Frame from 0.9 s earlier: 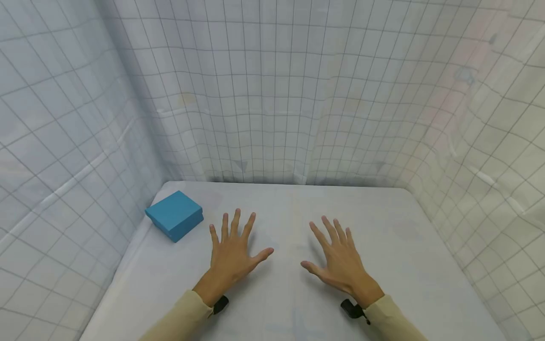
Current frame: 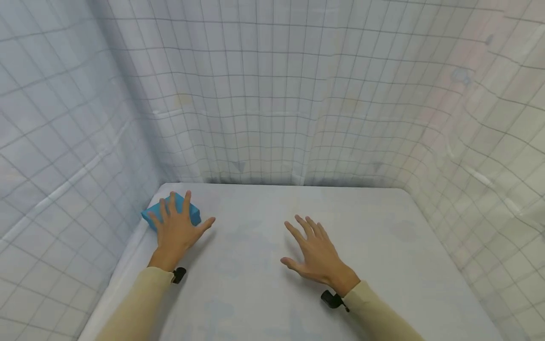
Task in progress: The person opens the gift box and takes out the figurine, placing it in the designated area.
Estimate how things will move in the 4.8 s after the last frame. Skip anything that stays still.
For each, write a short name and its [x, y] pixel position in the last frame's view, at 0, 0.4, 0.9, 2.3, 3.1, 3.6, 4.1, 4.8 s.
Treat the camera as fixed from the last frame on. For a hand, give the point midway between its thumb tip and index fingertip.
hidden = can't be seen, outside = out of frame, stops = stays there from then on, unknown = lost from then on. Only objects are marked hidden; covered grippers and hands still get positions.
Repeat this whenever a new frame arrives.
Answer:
blue gift box lid: [170, 210] [172, 210] [173, 211] [195, 214] [214, 219] [221, 223] [236, 229] [252, 237]
blue gift box base: [173, 224] [176, 221] [177, 221] [199, 226] [218, 232] [224, 235] [238, 241] [253, 249]
left hand: [193, 205] [181, 207] [178, 208] [194, 212] [210, 219] [217, 223] [229, 229] [248, 238]
right hand: [275, 241] [265, 240] [256, 240] [237, 237] [229, 231] [231, 233] [238, 237] [254, 245]

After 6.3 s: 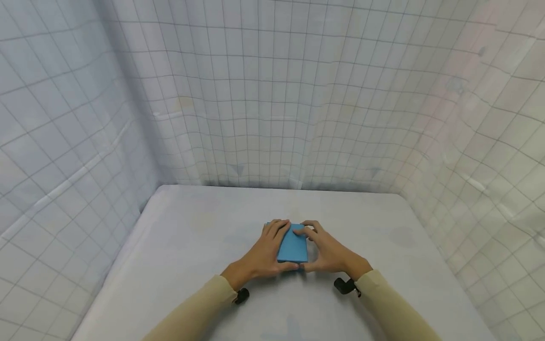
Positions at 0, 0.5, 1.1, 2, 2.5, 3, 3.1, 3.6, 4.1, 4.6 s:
blue gift box lid: [290, 242] [291, 242] [290, 242] [289, 240] [288, 237] [285, 227] [283, 225] [269, 217] [251, 212] [237, 213]
left hand: [285, 242] [282, 239] [277, 238] [277, 237] [276, 234] [270, 223] [266, 218] [249, 206] [230, 202] [217, 203]
right hand: [288, 247] [290, 247] [290, 247] [290, 245] [290, 241] [286, 231] [284, 228] [273, 216] [260, 208] [247, 209]

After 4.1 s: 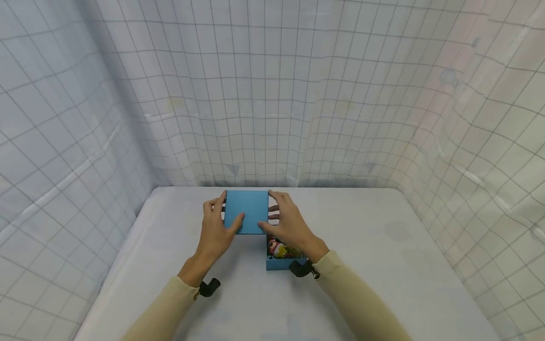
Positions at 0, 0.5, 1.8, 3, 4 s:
blue gift box lid: [247, 212] [232, 213] [223, 224] [222, 230] [222, 230]
left hand: [225, 203] [212, 203] [202, 229] [220, 230] [262, 237]
right hand: [255, 207] [242, 209] [229, 237] [234, 236] [266, 226]

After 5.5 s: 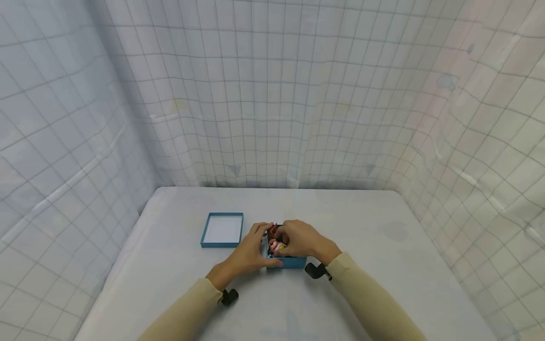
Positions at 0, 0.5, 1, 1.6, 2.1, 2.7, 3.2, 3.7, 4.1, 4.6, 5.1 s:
small pink and white figurine: [275, 245] [276, 245] [276, 244] [276, 242] [275, 240] [277, 233] [280, 226] [283, 224] [287, 220] [294, 215] [301, 211]
right hand: [267, 248] [267, 246] [267, 244] [268, 242] [267, 241] [269, 235] [269, 228] [271, 224] [275, 221] [281, 216] [290, 212]

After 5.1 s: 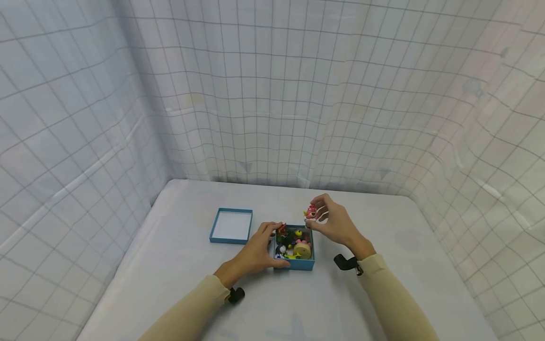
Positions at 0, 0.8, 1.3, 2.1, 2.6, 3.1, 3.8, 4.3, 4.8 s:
small pink and white figurine: [312, 213] [321, 212] [324, 217] [326, 223] stops
right hand: [300, 213] [309, 213] [312, 217] [313, 223] [313, 223] [312, 223] [317, 218] [316, 217] [308, 223]

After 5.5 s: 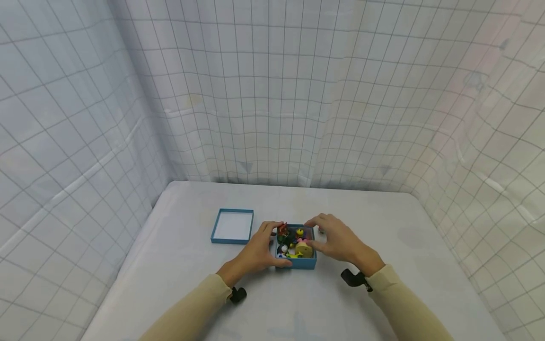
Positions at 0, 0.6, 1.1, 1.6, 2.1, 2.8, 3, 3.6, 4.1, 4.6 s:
pink figurine on round yellow base: [304, 247] [304, 247] [304, 246] [304, 246] [305, 246] [306, 242] [306, 237] [304, 235] stops
right hand: [298, 235] [293, 244] [293, 245] [293, 246] [293, 246] [295, 240] [296, 237] stops

